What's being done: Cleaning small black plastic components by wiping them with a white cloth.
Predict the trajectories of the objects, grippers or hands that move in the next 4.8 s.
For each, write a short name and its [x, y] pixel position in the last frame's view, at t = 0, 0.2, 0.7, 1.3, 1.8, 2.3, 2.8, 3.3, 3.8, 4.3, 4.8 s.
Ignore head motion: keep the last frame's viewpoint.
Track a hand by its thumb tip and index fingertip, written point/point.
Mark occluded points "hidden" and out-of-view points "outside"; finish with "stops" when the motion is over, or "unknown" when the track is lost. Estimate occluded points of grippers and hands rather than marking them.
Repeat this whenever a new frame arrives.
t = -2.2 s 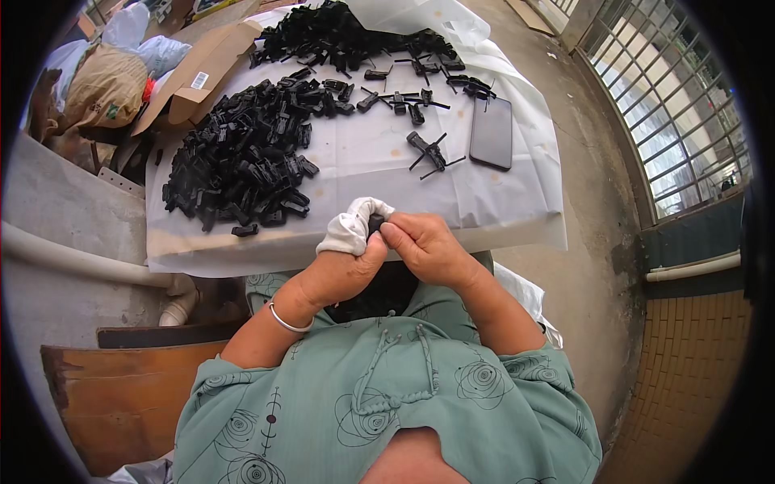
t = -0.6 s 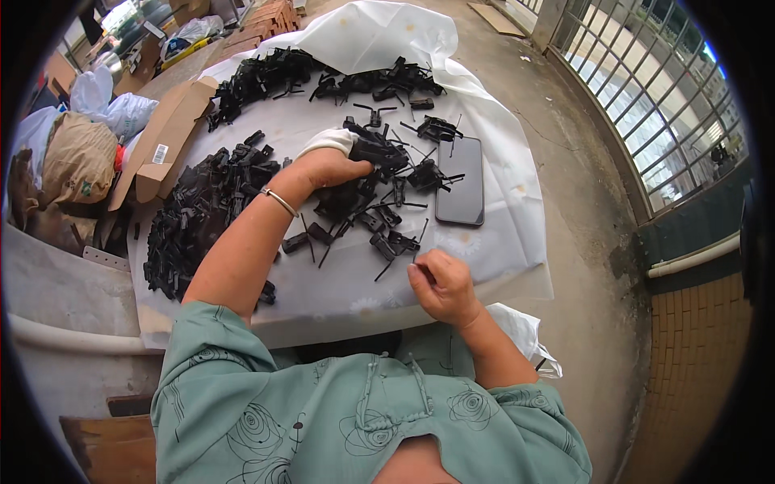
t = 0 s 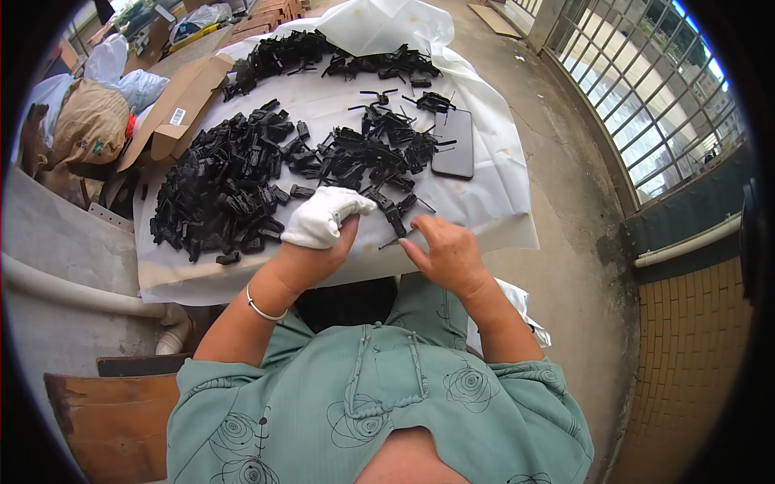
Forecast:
small black plastic part: [395, 221] [394, 228] [371, 237] [371, 252] [360, 253] [361, 254] [342, 242] [353, 255] [352, 261] hidden hidden
small black plastic part: [407, 203] [407, 203] [407, 203] [407, 203] [407, 203] [407, 203] [407, 203] [407, 203] [407, 203] [407, 203] [392, 283]
left hand: [353, 214]/[368, 205] [359, 247]/[364, 229] [355, 249]/[359, 236] [362, 265]/[365, 245] [355, 262]/[355, 244] [358, 263]/[355, 244] [343, 253]/[347, 227] [349, 264]/[364, 245] [355, 275]/[363, 256] [289, 200]/[272, 154] [365, 296]/[387, 281]
right hand: [412, 237]/[418, 223] [405, 246]/[407, 229] [370, 269]/[373, 260] [361, 253]/[375, 254] [360, 253]/[368, 264] [360, 256]/[363, 269] [371, 263]/[372, 255] [373, 288]/[379, 281] [364, 269]/[371, 275] [411, 219]/[418, 214] [401, 269]/[408, 270]

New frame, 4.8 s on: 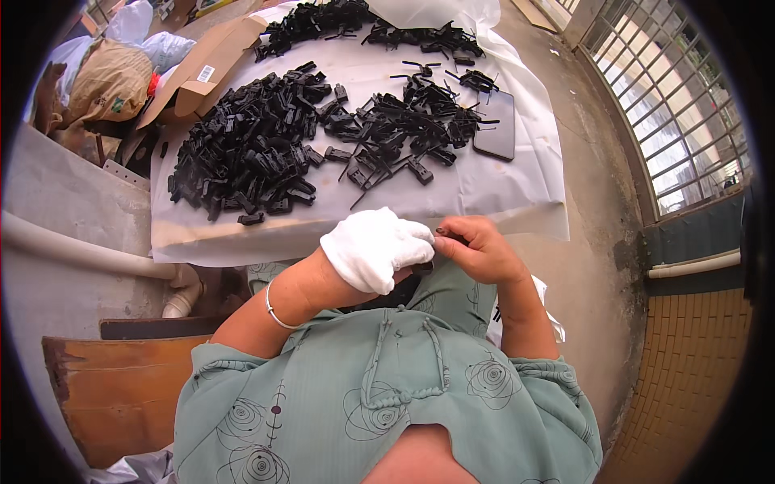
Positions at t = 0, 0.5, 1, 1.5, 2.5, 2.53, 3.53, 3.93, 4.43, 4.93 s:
small black plastic part: [426, 257] [393, 207] [396, 217] [401, 216] [387, 224] [384, 221] hidden hidden hidden hidden
small black plastic part: [420, 171] [420, 171] [420, 171] [420, 171] [420, 171] [420, 171] [424, 174] [397, 222] [402, 217] [395, 212]
left hand: [399, 267]/[425, 253] [400, 215]/[394, 201] [393, 230]/[395, 210] [397, 234]/[399, 214] [393, 235]/[405, 217] [391, 233]/[403, 216] [338, 179]/[338, 149] [391, 204]/[403, 207] [396, 230]/[400, 209] [395, 221]/[392, 195]
right hand: [437, 243]/[444, 245] [388, 246]/[401, 242] [399, 227]/[407, 232] [406, 225]/[413, 239] [404, 228]/[411, 234] [403, 230]/[409, 237] [427, 184]/[437, 173] [420, 224]/[404, 201] [406, 214]/[415, 221] [402, 217]/[402, 228]

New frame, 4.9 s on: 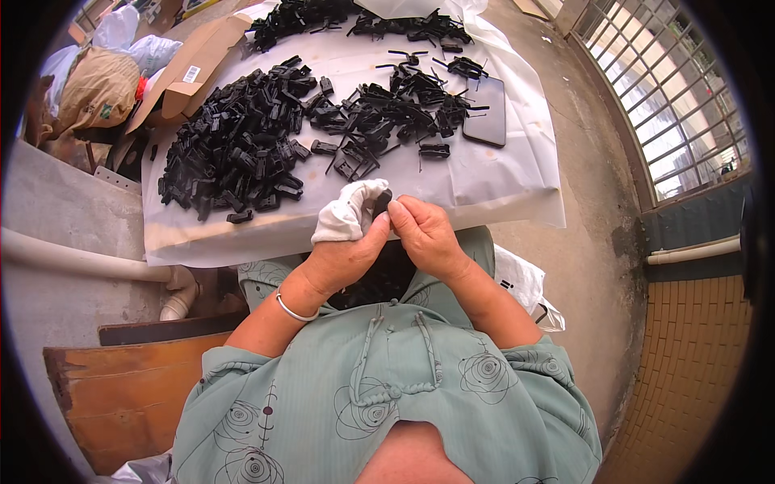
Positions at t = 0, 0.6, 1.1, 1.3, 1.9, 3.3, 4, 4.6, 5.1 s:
small black plastic part: [381, 203] [380, 214] [366, 211] hidden hidden hidden hidden hidden hidden
small black plastic part: hidden hidden hidden hidden [376, 183] [372, 202] [370, 212] [368, 218] hidden
left hand: [384, 212]/[380, 187] [383, 224]/[394, 203] [362, 213]/[370, 191] [294, 150]/[281, 101] [329, 195]/[340, 192] [378, 213]/[374, 188] [376, 222]/[386, 203] [372, 229]/[383, 208] [350, 194]/[342, 167]
right hand: [390, 209]/[391, 220] [393, 218]/[397, 219] [376, 217]/[387, 228] [377, 201]/[381, 199] [386, 190]/[386, 185] [381, 202]/[385, 215] [387, 217]/[394, 218] [376, 220]/[388, 233] [420, 190]/[415, 179]

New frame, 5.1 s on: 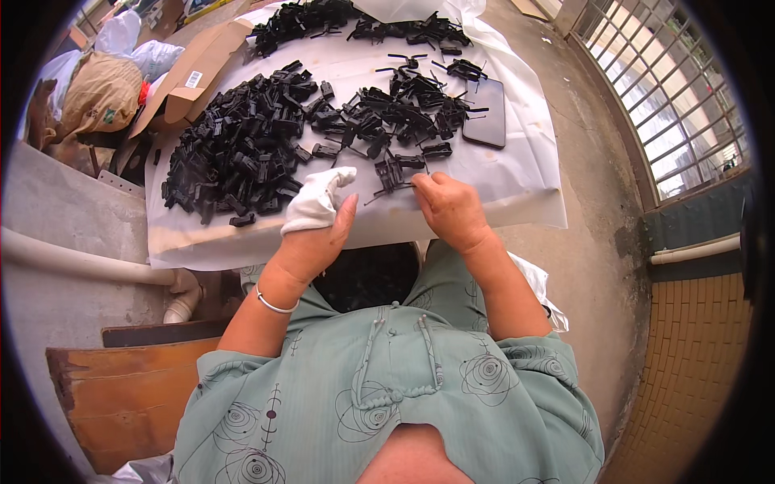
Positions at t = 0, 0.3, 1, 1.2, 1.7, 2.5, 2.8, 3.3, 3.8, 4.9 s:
small black plastic part: [387, 177] [371, 196] [380, 210] [379, 206] [369, 206] [376, 215] [376, 217] hidden hidden hidden
small black plastic part: hidden [394, 168] [394, 168] [394, 168] [394, 168] [394, 168] [394, 168] [394, 169] [369, 208] [378, 203]
left hand: [351, 196]/[343, 169] [379, 203]/[373, 180] [384, 219]/[385, 196] [386, 215]/[382, 190] [368, 210]/[378, 185] [378, 228]/[391, 208] [378, 226]/[388, 210] [329, 185]/[327, 159] [369, 192]/[368, 178] [383, 215]/[380, 188]
right hand: [422, 192]/[416, 181] [397, 222]/[386, 214] [387, 204]/[395, 220] [388, 204]/[391, 216] [394, 221]/[391, 212] [389, 219]/[395, 225] [382, 220]/[392, 230] [416, 190]/[420, 188] [379, 229]/[389, 217] [395, 213]/[396, 218]

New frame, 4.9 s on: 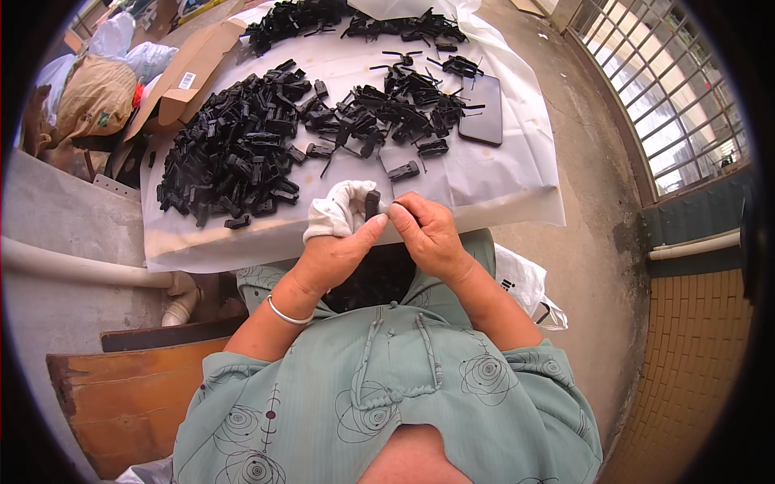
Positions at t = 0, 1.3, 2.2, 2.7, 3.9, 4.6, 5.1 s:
small black plastic part: [372, 204] [347, 203] hidden hidden hidden hidden hidden
small black plastic part: [403, 172] [403, 172] [363, 213] [386, 220] [374, 222] [373, 220] [360, 206]
left hand: [377, 216]/[374, 188] [353, 214]/[356, 181] [366, 199]/[362, 186] [383, 237]/[391, 208] [378, 231]/[378, 208] [375, 228]/[376, 206] [367, 217]/[363, 191]
right hand: [389, 213]/[390, 218] [372, 225]/[385, 231] [370, 236]/[381, 225] [381, 215]/[403, 223] [379, 217]/[382, 231] [376, 219]/[376, 236] [386, 242]/[382, 233]

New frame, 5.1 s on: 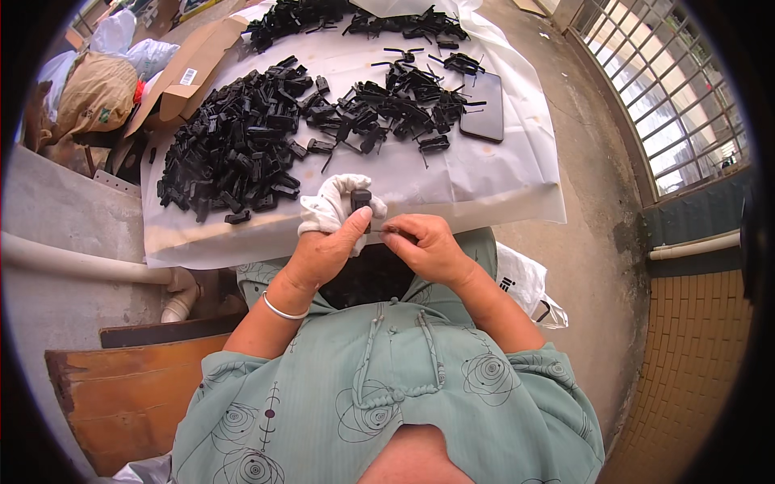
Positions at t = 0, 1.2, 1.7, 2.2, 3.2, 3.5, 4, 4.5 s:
small black plastic part: hidden hidden [339, 151] [327, 146] [335, 193] [327, 198] [327, 212] [326, 204]
left hand: [368, 212]/[363, 187] [310, 168]/[306, 131] [311, 191]/[309, 177] [330, 204]/[329, 192] [329, 201]/[332, 184] [325, 206]/[331, 189] [328, 220]/[326, 199] [336, 218]/[327, 193]
right hand: [386, 238]/[382, 229] [351, 198]/[364, 205] [339, 166]/[353, 154] [329, 159]/[344, 148] [337, 216]/[347, 210] [321, 217]/[338, 212] [335, 213]/[346, 224] [346, 214]/[350, 216]

